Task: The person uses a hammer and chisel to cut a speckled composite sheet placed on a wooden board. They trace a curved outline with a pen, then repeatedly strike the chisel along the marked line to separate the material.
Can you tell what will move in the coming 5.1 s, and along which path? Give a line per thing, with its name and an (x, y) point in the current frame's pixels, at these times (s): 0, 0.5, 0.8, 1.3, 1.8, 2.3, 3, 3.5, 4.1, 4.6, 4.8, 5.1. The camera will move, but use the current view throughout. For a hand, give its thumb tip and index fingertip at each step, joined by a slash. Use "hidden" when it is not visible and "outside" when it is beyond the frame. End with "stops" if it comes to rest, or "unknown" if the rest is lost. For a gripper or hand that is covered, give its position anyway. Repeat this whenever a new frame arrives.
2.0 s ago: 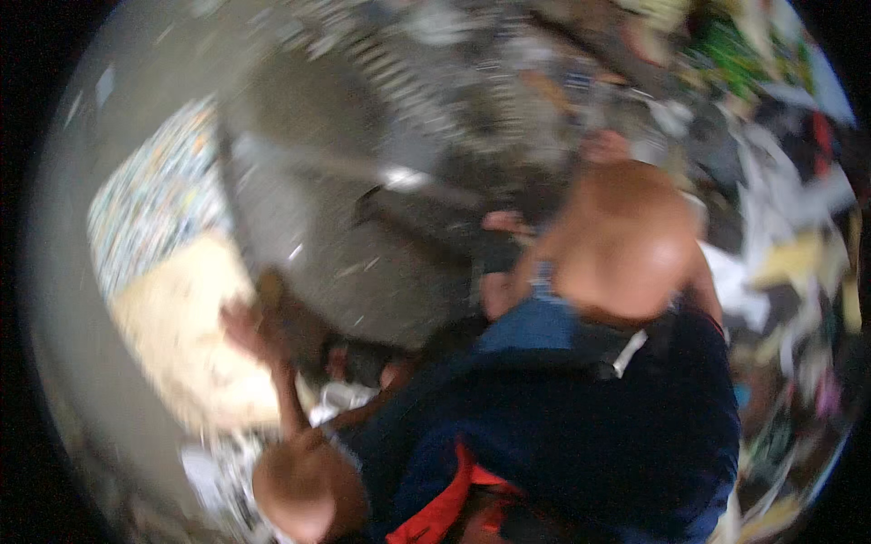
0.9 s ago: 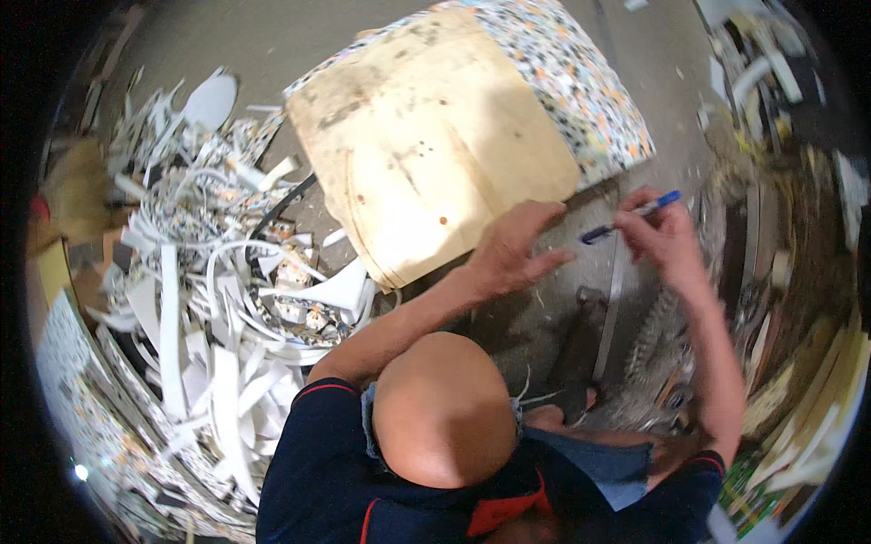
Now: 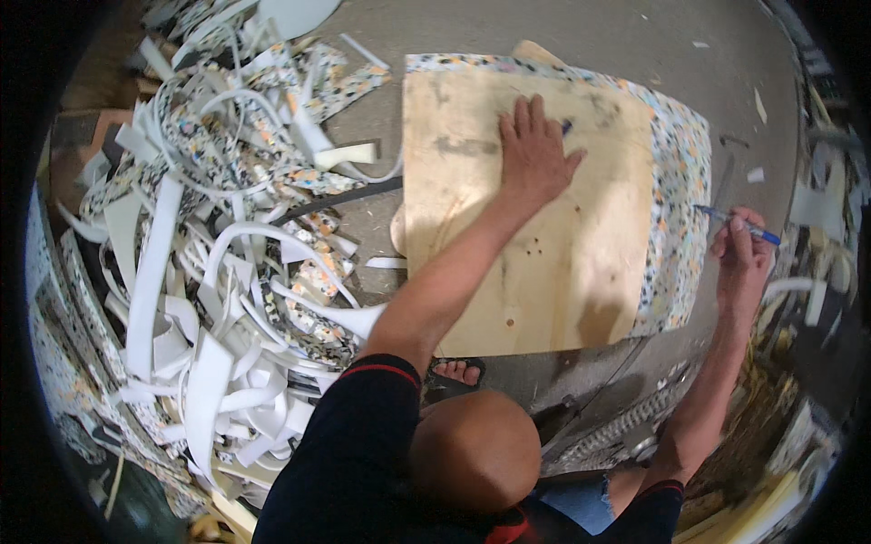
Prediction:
blue marker pen: (738, 223) (595, 88) (515, 38) (438, 58) (425, 55) (539, 70) (658, 95) (670, 123) (653, 254) (620, 349) (613, 355) (612, 358)
blue pen cap: (565, 128) (580, 142) (584, 144) (584, 155) (579, 160) (571, 165) (542, 167) (528, 163) (524, 143) (519, 119) stops
left hand: (583, 150)/(549, 121) (582, 158)/(559, 138) (585, 159)/(561, 147) (581, 166)/(560, 159) (578, 170)/(556, 160) (571, 177)/(546, 166) (557, 174)/(533, 161) (547, 173)/(522, 158) (544, 157)/(513, 131) (541, 138)/(506, 110) (537, 135)/(502, 103) (541, 135)/(504, 98)
right hand: (738, 218)/(731, 211) (594, 81)/(586, 84) (506, 35)/(500, 40) (432, 60)/(431, 65) (414, 63)/(414, 69) (530, 71)/(525, 74) (651, 94)/(646, 98) (663, 117)/(657, 116) (649, 248)/(646, 242) (617, 347)/(616, 341) (609, 352)/(613, 345) (606, 359)/(611, 351)

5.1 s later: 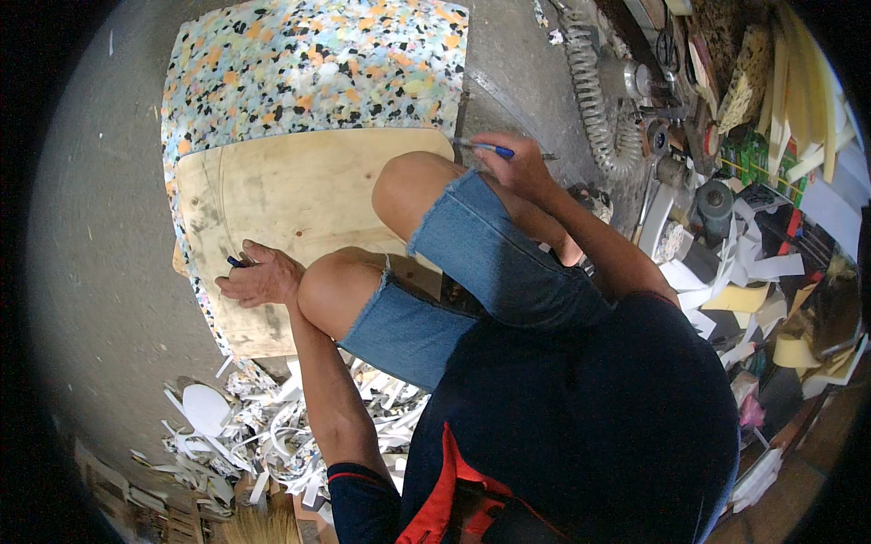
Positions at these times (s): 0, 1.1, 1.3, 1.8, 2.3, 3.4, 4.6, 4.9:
blue marker pen: (480, 146) (371, 107) (275, 111) (162, 139) (180, 226) (212, 341) (227, 78) (395, 62)
blue pen cap: (235, 262) (249, 258) (255, 251) (261, 238) (258, 219) hidden (244, 229) (232, 220)
left hand: (244, 239)/(225, 272) (258, 238)/(242, 265) (263, 236)/(257, 258) (267, 227)/(264, 249) (270, 214)/(264, 235) (266, 208)/(242, 229) (256, 220)/(246, 242) (247, 210)/(227, 225)
right hand: (478, 156)/(471, 143) (361, 111)/(382, 104) (271, 122)/(291, 109) (160, 152)/(177, 131) (185, 232)/(182, 218) (219, 350)/(218, 338) (221, 90)/(224, 87) (372, 68)/(371, 65)

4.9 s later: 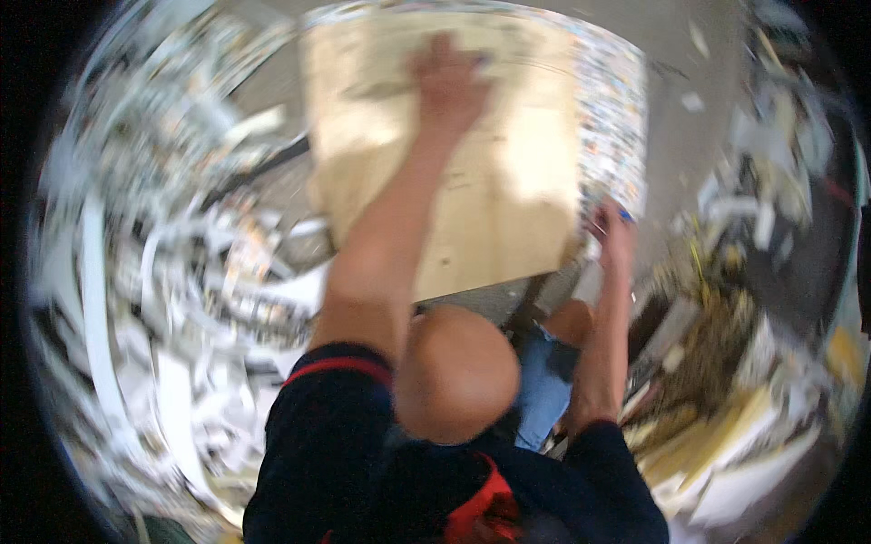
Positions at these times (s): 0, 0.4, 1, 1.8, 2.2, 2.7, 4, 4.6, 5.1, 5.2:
blue marker pen: (612, 209) (363, 230) (350, 297) (345, 298) (343, 294) (355, 302) (390, 323) (345, 277) (333, 274) (334, 276)
blue pen cap: (482, 61) (520, 232) hidden hidden (507, 245) hidden hidden hidden hidden hidden
left hand: (494, 81)/(472, 54) (509, 242)/(500, 217) (488, 259)/(497, 227) (486, 260)/(490, 237) (486, 256)/(495, 224) (480, 245)/(474, 218) (492, 303)/(489, 272) (489, 309)/(485, 294) stops
right hand: (609, 195)/(603, 192) (369, 239)/(371, 225) (357, 301)/(354, 290) (343, 301)/(345, 292) (347, 301)/(345, 295) (356, 306)/(346, 298) (394, 335)/(388, 326) (339, 282)/(343, 271) (328, 283)/(337, 271) (329, 285)/(335, 275)

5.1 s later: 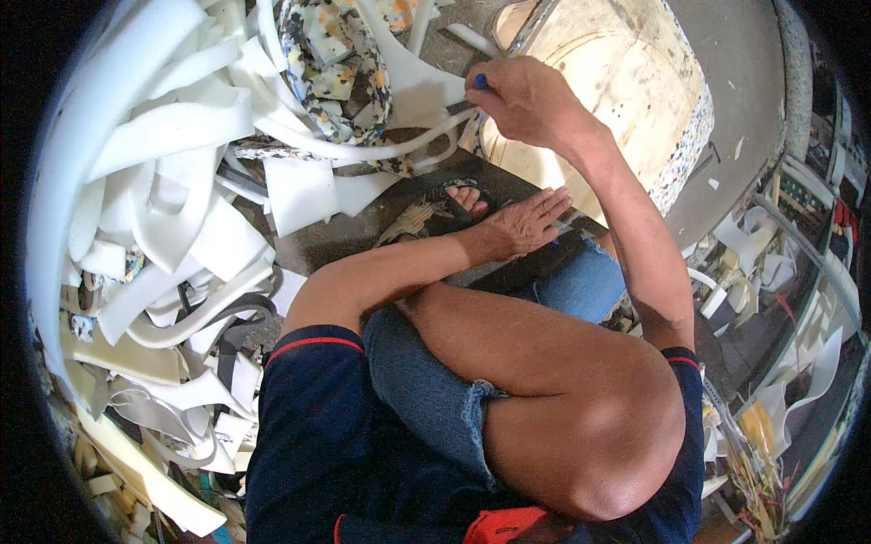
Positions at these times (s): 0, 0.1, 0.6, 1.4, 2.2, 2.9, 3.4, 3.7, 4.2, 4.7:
blue marker pen: (480, 90) (485, 92) (496, 145) (487, 185) (611, 255) (598, 242) (635, 231) (653, 182) (704, 85) (683, 26)
blue pen cap: hidden hidden hidden hidden (623, 153) (628, 149) (658, 116) (643, 104) (643, 121) (651, 133)
left hand: (543, 238)/(540, 224) (543, 239)/(540, 224) (541, 244)/(545, 230) (526, 234)/(544, 212) (613, 172)/(624, 146) (611, 170)/(624, 145) (640, 140)/(654, 116) (638, 125)/(637, 95) (641, 136)/(635, 112) (645, 144)/(643, 117)
right hand: (471, 94)/(481, 92) (475, 95)/(481, 92) (494, 147)/(489, 130) (488, 211)/(485, 194) (612, 256)/(614, 248) (597, 242)/(605, 236) (641, 231)/(632, 228) (657, 179)/(648, 191) (711, 80)/(701, 86) (683, 23)/(684, 30)

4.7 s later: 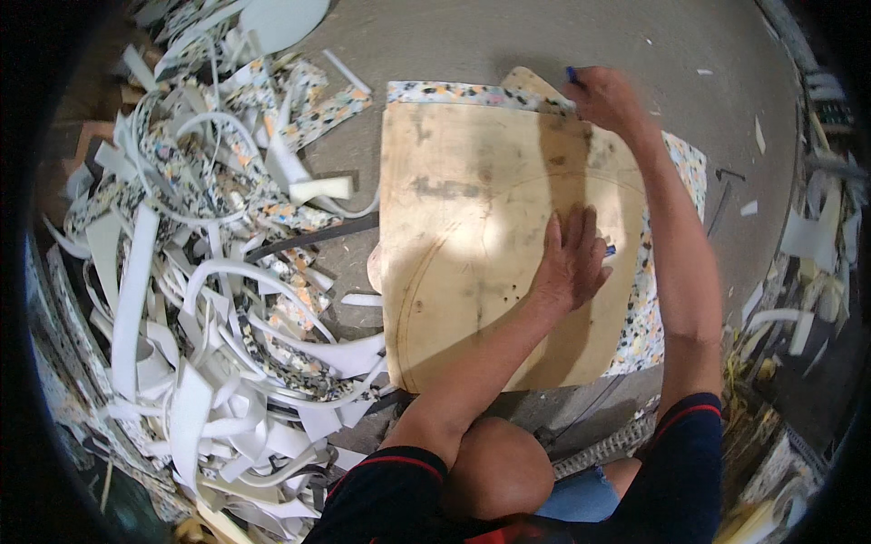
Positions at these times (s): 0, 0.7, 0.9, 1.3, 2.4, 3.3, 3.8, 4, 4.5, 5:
blue marker pen: (573, 84) (425, 67) (418, 68) (523, 71) (627, 296) (445, 299) (474, 298) (589, 339) (562, 335) (458, 364)
blue pen cap: (608, 250) hidden hidden hidden (586, 216) (166, 315) (392, 338) (469, 337) (548, 400) (519, 432)
plywood template board: (506, 245) (506, 245) (506, 245) (506, 245) (506, 245) (377, 281) (199, 363) (195, 344) stops
left hand: (604, 270)/(591, 236) (567, 229)/(595, 219) (561, 230)/(590, 221) (610, 265)/(603, 228) (602, 257)/(585, 220) (188, 296)/(182, 292) (168, 344)/(150, 315) (451, 376)/(458, 357) (560, 440)/(564, 426) (532, 442)/(518, 435)
right hand: (567, 83)/(580, 86) (393, 64)/(404, 75) (384, 65)/(396, 75) (520, 62)/(523, 76) (655, 318)/(644, 321) (469, 397)/(485, 377) (540, 414)/(532, 407) (644, 455)/(644, 445) (637, 469)/(638, 458) (558, 472)/(558, 463)

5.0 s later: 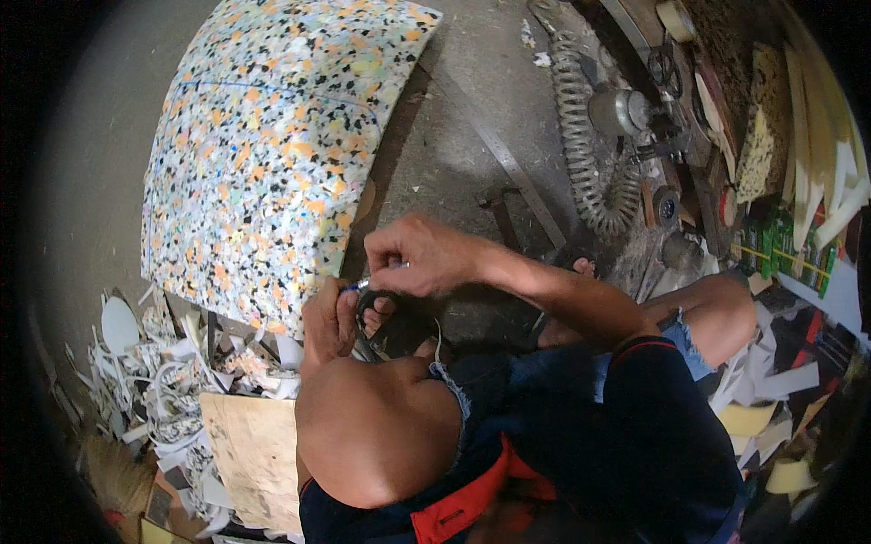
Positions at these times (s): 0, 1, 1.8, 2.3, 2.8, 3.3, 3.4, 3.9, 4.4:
blue marker pen: (381, 276) (448, 217) stops
blue pen cap: (350, 290) (414, 216) stops
speckled foam sheet: (265, 150) (257, 124) (239, 277) (148, 388) (238, 267) (247, 278) (239, 286) (225, 280) (218, 287)
long knife with wooden handle: hidden (695, 160) hidden hidden (747, 220) (268, 177) (240, 209) (195, 238) (193, 239)
left hand: (347, 289)/(345, 295) (236, 285)/(222, 293) (193, 405)/(192, 402) (100, 428)/(100, 386) (234, 376)/(233, 375) (233, 389)/(231, 400) (228, 380)/(219, 397) (149, 236)/(148, 239) (146, 234)/(154, 240)
right hand: (374, 284)/(381, 273) (705, 195)/(706, 192) (625, 285)/(635, 283) (629, 261)/(644, 255) (688, 255)/(714, 240) (346, 241)/(325, 199) (306, 260)/(278, 225) (244, 257)/(208, 247) (233, 258)/(202, 244)

